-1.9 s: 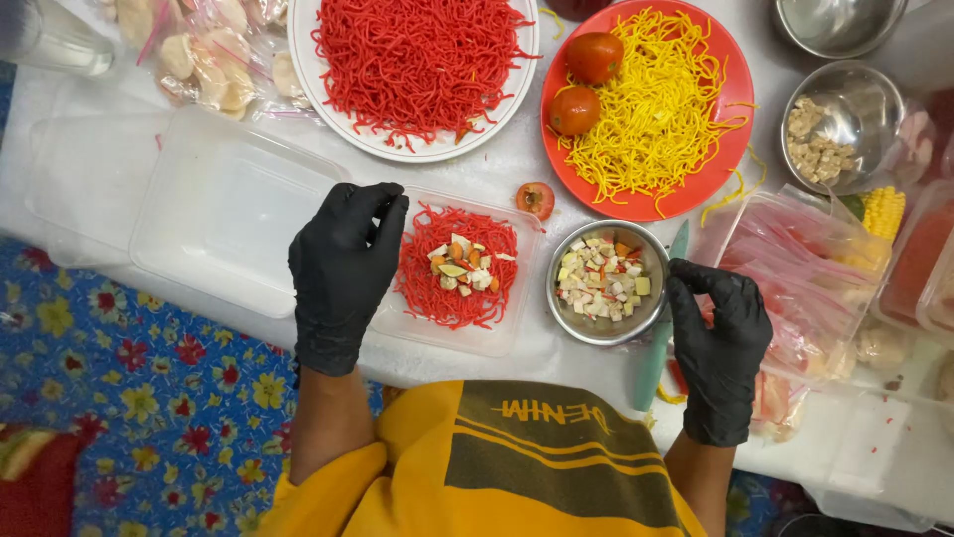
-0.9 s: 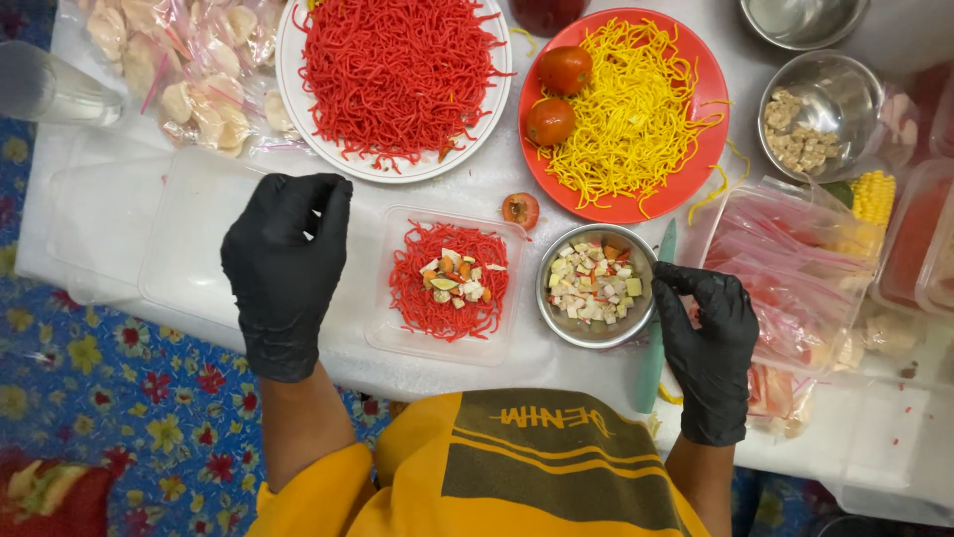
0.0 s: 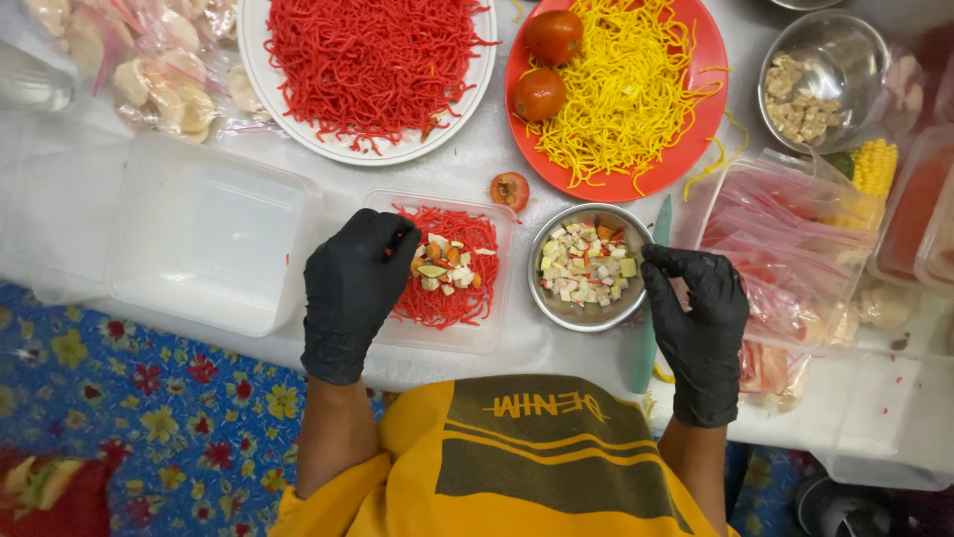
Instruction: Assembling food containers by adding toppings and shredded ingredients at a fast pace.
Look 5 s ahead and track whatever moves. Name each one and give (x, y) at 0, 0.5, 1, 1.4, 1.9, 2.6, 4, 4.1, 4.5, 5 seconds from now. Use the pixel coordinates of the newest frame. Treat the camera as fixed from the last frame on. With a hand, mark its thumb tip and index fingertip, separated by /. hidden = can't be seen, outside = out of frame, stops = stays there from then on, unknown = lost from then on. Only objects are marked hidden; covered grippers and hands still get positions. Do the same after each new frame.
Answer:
left hand: (414, 237)/(408, 234) (399, 220)/(397, 214) (413, 222)/(410, 213) (406, 227)/(402, 226) (396, 227)/(394, 237) (383, 232)/(377, 240) (396, 200)/(396, 187) (397, 196)/(403, 185) (417, 187)/(410, 168) (418, 262)/(411, 243)
right hand: (644, 264)/(654, 253) (651, 265)/(660, 248) (658, 270)/(666, 256) (613, 277)/(617, 260) (605, 282)/(603, 266) (594, 286)/(592, 267) (510, 284)/(502, 267) (499, 274)/(489, 255) (500, 240)/(491, 216) (493, 256)/(481, 229)

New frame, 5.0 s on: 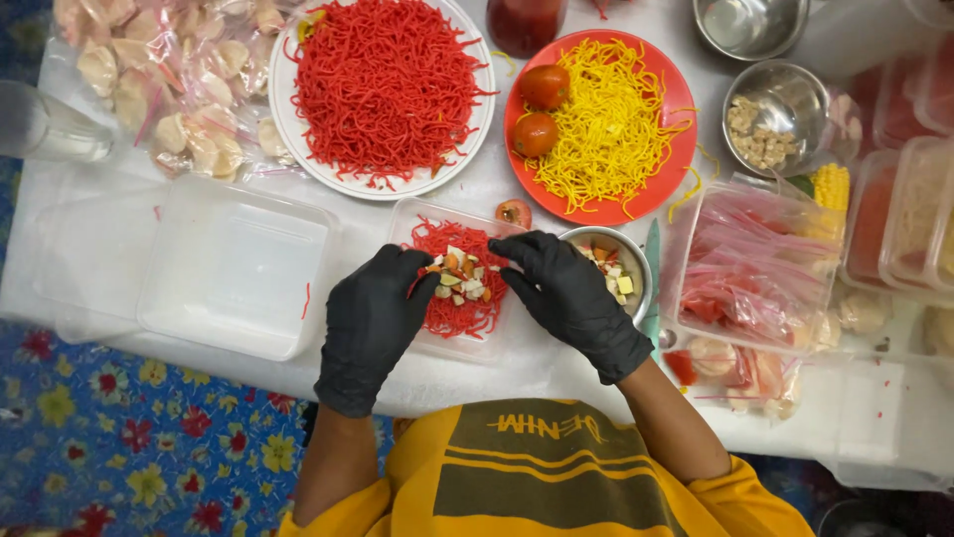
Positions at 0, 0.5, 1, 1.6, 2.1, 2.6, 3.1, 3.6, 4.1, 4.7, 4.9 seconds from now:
small clear bag of white crackers: (778, 385) (778, 385) (778, 385) (778, 385) (778, 385) (778, 385) (804, 383) (874, 379) (543, 290) (423, 245) (408, 257)
left hand: (435, 278)/(429, 261) (443, 299)/(436, 277) (459, 300)/(459, 284) (459, 296)/(460, 280) (458, 296)/(461, 279) (462, 299)/(463, 284) (466, 302)/(470, 286) (469, 298)/(477, 276) (541, 300)/(537, 264) (410, 250)/(399, 226) (398, 261)/(392, 244)
right hand: (503, 271)/(492, 246) (499, 328)/(496, 316) (775, 351)/(780, 331) (737, 385)/(756, 367) (846, 412)/(877, 401) (801, 402)/(829, 384) (782, 389)/(815, 383) (886, 410)/(929, 406) (572, 285)/(574, 245) (455, 246)/(454, 209) (441, 244)/(432, 222)

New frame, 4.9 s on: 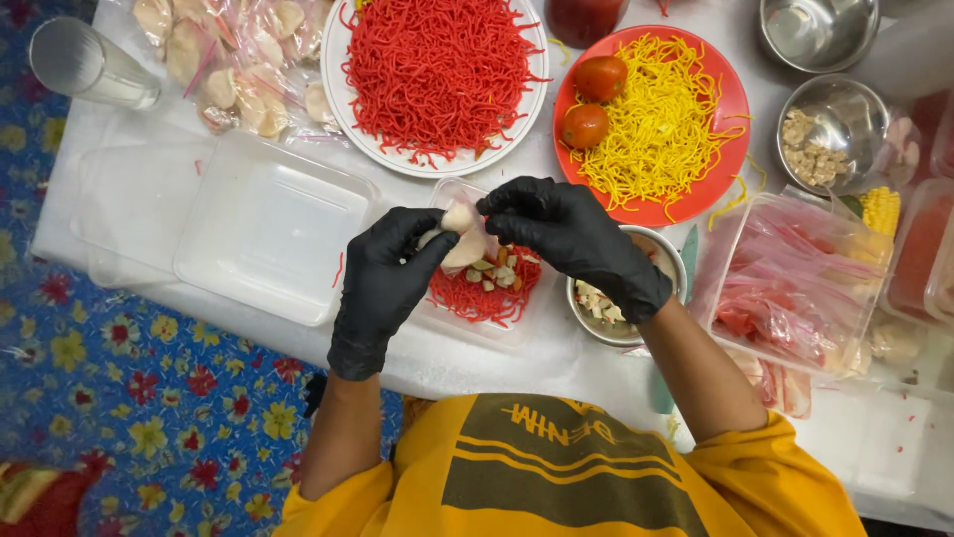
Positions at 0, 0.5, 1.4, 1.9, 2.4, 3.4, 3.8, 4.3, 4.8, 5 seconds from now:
small clear bag of white crackers: (459, 233) (452, 219) (446, 220) (458, 217) (452, 214) (460, 208) (464, 213) (466, 209) (469, 216) (480, 213)
left hand: (449, 236)/(445, 218) (414, 200)/(430, 190) (441, 242)/(444, 222) (443, 236)/(457, 216) (432, 224)/(433, 215) (450, 226)/(450, 194) (456, 227)/(458, 198) (460, 230)/(462, 200) (464, 225)/(467, 201) (467, 229)/(470, 203)
right hand: (495, 222)/(489, 199) (474, 215)/(468, 197) (466, 214)/(458, 200) (465, 205)/(466, 196) (477, 208)/(467, 196) (476, 215)/(473, 188) (480, 220)/(473, 198) (492, 226)/(484, 198) (486, 238)/(482, 209) (509, 244)/(506, 219)

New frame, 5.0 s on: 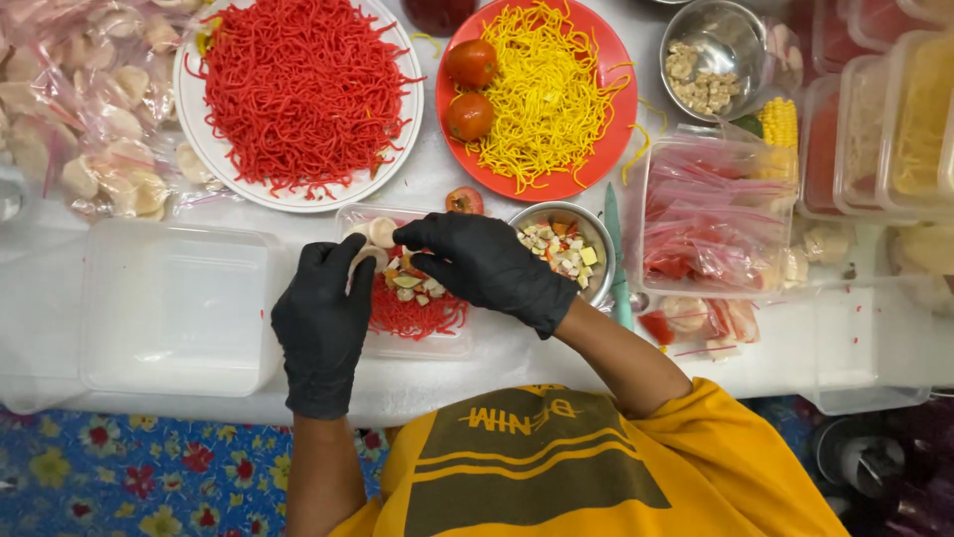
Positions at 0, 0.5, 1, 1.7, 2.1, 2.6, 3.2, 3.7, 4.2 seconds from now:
left hand: (368, 260)/(360, 234) (371, 263)/(360, 236) (369, 243)/(351, 211) (365, 249)/(352, 219) (366, 244)/(361, 233) (373, 250)/(360, 235) (379, 261)/(374, 244) (386, 265)/(383, 251) (385, 268)/(382, 253)
right hand: (412, 264)/(403, 240) (564, 214)/(566, 186) (528, 238)/(526, 211) (389, 264)/(375, 234) (413, 258)/(395, 228) (491, 266)/(480, 237) (771, 233)/(779, 197) (774, 228)/(775, 218) (811, 223)/(815, 219)

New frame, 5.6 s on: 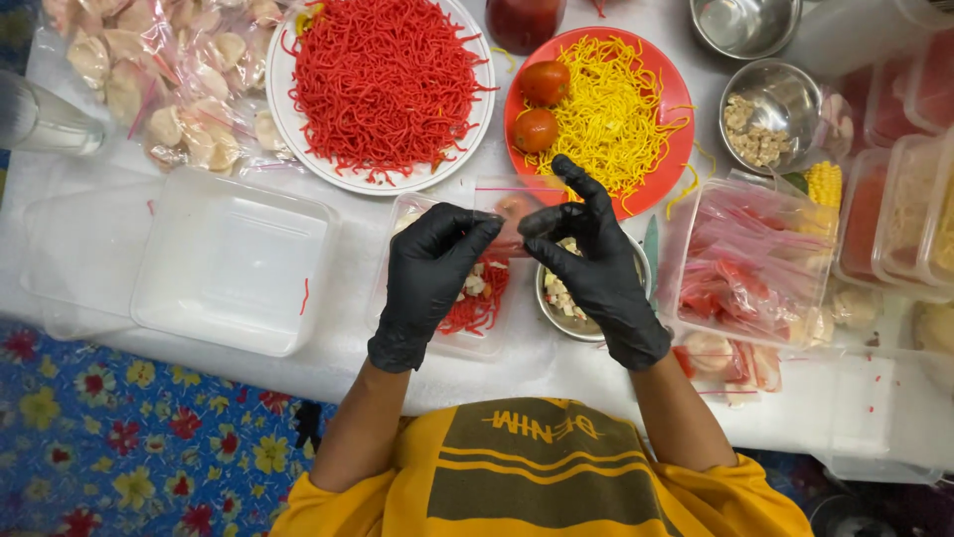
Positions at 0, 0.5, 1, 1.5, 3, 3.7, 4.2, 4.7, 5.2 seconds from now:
small zip bag of red sauce: (510, 221) (494, 220) (495, 228) (486, 241) stops
left hand: (498, 224)/(493, 217) (471, 215)/(445, 205) (468, 239)/(475, 219) (466, 227)/(464, 216) (479, 220)/(469, 219) (419, 237)/(421, 232) (402, 256)/(405, 240) (416, 244)/(406, 219) (404, 258)/(403, 248)
right hand: (526, 244)/(560, 165) (514, 240)/(526, 204) (520, 234)/(522, 209) (506, 242)/(501, 224) (508, 235)/(514, 227) (503, 238)/(485, 223) (506, 249)/(488, 235) (514, 253)/(497, 227) (505, 262)/(496, 243)

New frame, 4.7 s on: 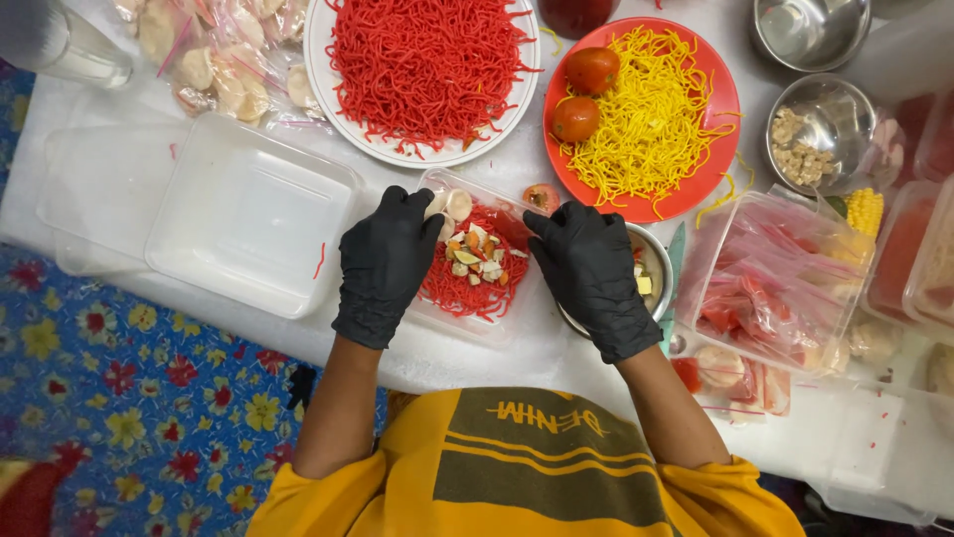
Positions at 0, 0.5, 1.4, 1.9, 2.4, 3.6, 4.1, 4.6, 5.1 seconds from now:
left hand: (439, 219)/(432, 192) (427, 231)/(427, 221) (452, 257)/(450, 253) (448, 251)/(447, 243) (424, 245)/(422, 236) (442, 255)/(438, 248) (438, 237)/(438, 230) (398, 246)/(397, 236) (46, 229)/(32, 232)
right hand: (537, 241)/(524, 212) (528, 249)/(521, 228) (493, 272)/(482, 252) (544, 271)/(536, 247) (554, 277)/(549, 256) (550, 280)/(540, 261) (560, 274)/(558, 247) (575, 280)/(574, 255) (554, 294)/(542, 260)

